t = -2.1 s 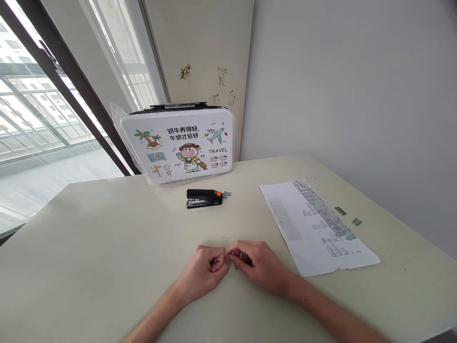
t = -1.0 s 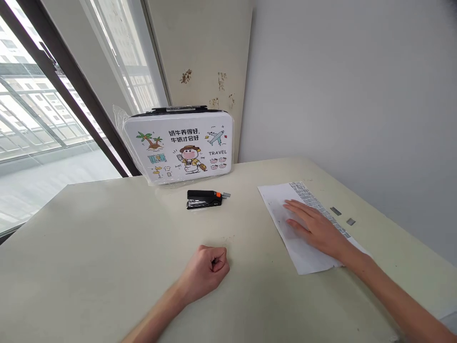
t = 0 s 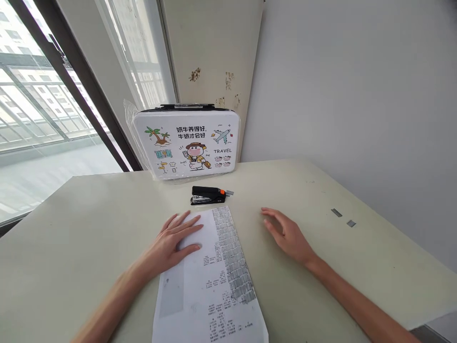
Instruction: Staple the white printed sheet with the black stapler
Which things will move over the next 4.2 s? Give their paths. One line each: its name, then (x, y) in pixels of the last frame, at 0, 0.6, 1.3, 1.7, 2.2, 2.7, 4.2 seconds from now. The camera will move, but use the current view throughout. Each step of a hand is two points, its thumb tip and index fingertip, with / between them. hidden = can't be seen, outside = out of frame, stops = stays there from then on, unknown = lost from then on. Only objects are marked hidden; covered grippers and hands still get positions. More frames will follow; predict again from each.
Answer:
white printed sheet: (207, 281) (203, 262) stops
black stapler: (208, 195) (208, 195) (208, 195) (208, 195) (208, 195) (209, 193) (275, 236)
left hand: (198, 247)/(205, 226) (172, 215)/(170, 216) (173, 216)/(172, 219) (173, 216)/(172, 219) (178, 209)/(177, 211) (210, 194)/(207, 187) (259, 243)/(254, 227)
right hand: (266, 221)/(261, 215) (266, 205)/(261, 210) (264, 204)/(260, 209) (264, 204)/(260, 210) (264, 205)/(260, 210) (265, 205)/(260, 210) (275, 199)/(270, 208)

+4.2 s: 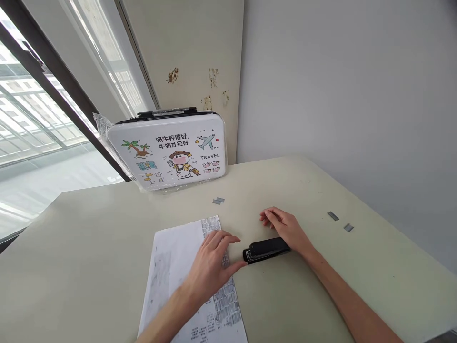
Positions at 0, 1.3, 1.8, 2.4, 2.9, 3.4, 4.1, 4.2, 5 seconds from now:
white printed sheet: (191, 281) (191, 281) (191, 281) (191, 281) (191, 281) (191, 281) (187, 300) (189, 298) (207, 285)
black stapler: (266, 250) (267, 249) (268, 250) (267, 250) (268, 249) (269, 251) (262, 265) (262, 269) (264, 282)
strip of staples: (216, 202) (216, 206) (234, 254) (238, 258) (241, 260) hidden hidden hidden hidden
left hand: (248, 262)/(242, 244) (216, 207)/(212, 209) (233, 253)/(235, 249) (239, 260)/(241, 257) (236, 267)/(238, 260) (259, 260)/(248, 256) outside/(211, 338) unknown
right hand: (266, 211)/(262, 219) (270, 208)/(259, 219) (268, 209)/(259, 219) (267, 210)/(259, 219) (271, 206)/(262, 217) (279, 202)/(262, 217) (252, 239)/(249, 244) (251, 242)/(248, 246) (243, 251)/(239, 249)

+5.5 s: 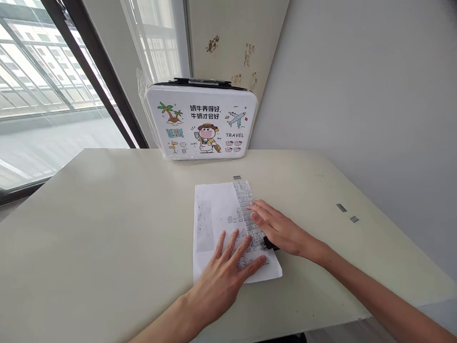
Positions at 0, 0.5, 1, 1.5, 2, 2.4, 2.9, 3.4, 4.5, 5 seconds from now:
white printed sheet: (232, 231) (233, 228) (233, 229) (233, 229) (232, 229) (233, 229) (233, 229) (233, 229) (246, 247) (298, 211)
black stapler: (271, 243) (267, 244) (266, 245) (268, 243) (268, 243) (268, 244) (282, 240) (286, 239) (330, 244) (332, 238)
left hand: (227, 271)/(265, 257) (230, 271)/(265, 256) (229, 271)/(265, 255) (231, 270)/(264, 255) (231, 271)/(264, 255) (231, 271)/(266, 254) (232, 272)/(265, 255) (231, 270)/(264, 253) (219, 287)/(232, 248) (298, 241)/(293, 213)
right hand: (252, 215)/(247, 208) (248, 218)/(246, 211) (247, 219)/(246, 211) (250, 216)/(247, 211) (250, 216)/(247, 210) (248, 217)/(247, 211) (247, 220)/(245, 211) (246, 220)/(241, 206) (331, 249)/(331, 237) (336, 244)/(335, 232)

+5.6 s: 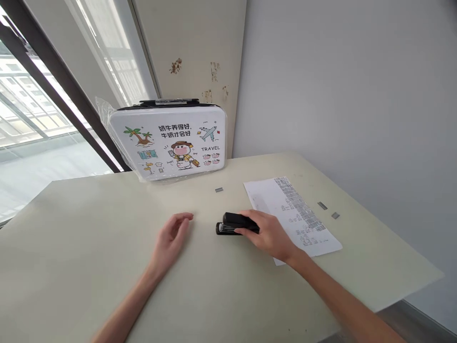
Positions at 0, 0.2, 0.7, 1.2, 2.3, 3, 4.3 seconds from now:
black stapler: (238, 225) (222, 221) (220, 222) (220, 222) (211, 229) (219, 222) (192, 200)
strip of staples: hidden hidden hidden (193, 224) (173, 233) (175, 234) (222, 218)
left hand: (189, 219)/(193, 218) (183, 220)/(188, 221) (181, 219)/(185, 221) (163, 216)/(168, 214) (176, 222)/(182, 218) (191, 232)/(191, 219) (178, 222)/(194, 217)
right hand: (237, 228)/(236, 220) (217, 224)/(217, 217) (237, 206)/(229, 208) (234, 208)/(227, 213) (222, 234)/(208, 238) (221, 228)/(218, 220) (226, 220)/(227, 219)

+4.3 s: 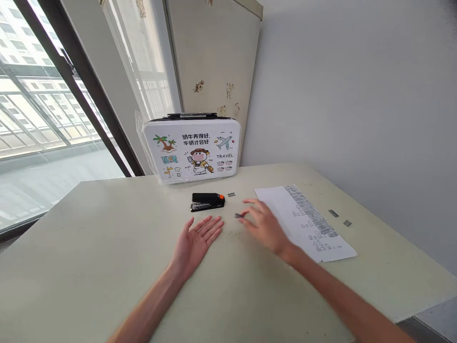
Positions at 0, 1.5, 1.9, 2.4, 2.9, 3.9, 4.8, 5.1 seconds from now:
white printed sheet: (303, 222) (303, 222) (303, 222) (303, 222) (302, 225) (298, 246) (217, 265) (217, 265)
strip of staples: (239, 215) (337, 220) stops
left hand: (198, 218)/(211, 215) (212, 220)/(202, 234) (212, 220)/(204, 233) (210, 221)/(203, 235) (210, 221)/(203, 237) (211, 221)/(203, 237) (181, 211)/(175, 225) (183, 212)/(176, 226)
right hand: (241, 218)/(242, 218) (244, 238)/(236, 243) (244, 238)/(236, 242) (248, 236)/(240, 241) (291, 199)/(287, 188) (278, 222)/(274, 202) (239, 218)/(237, 202) (266, 203)/(262, 207)

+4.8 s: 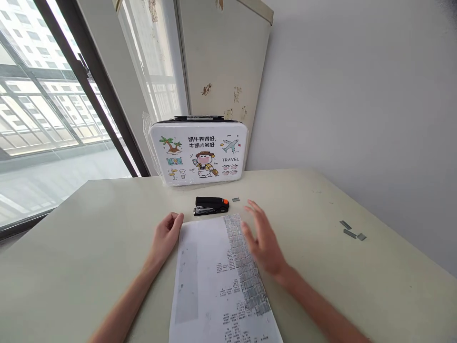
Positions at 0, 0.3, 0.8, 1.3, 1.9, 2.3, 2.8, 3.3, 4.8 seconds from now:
black stapler: (211, 206) (211, 206) (211, 206) (211, 206) (211, 206) (211, 206) (211, 206) (211, 206) (294, 243)
left hand: (184, 216)/(177, 229) (185, 216)/(178, 230) (190, 215)/(181, 230) (190, 216)/(182, 230) (190, 216)/(182, 230) (190, 216)/(182, 230) (189, 217)/(181, 230) (207, 208)/(204, 196) (293, 246)/(291, 232)
right hand: (244, 226)/(242, 209) (272, 210)/(268, 214) (270, 214)/(266, 218) (269, 215)/(265, 219) (269, 215)/(265, 218) (270, 216)/(266, 219) (271, 217)/(266, 219) (270, 217)/(266, 220) (294, 201)/(289, 201)

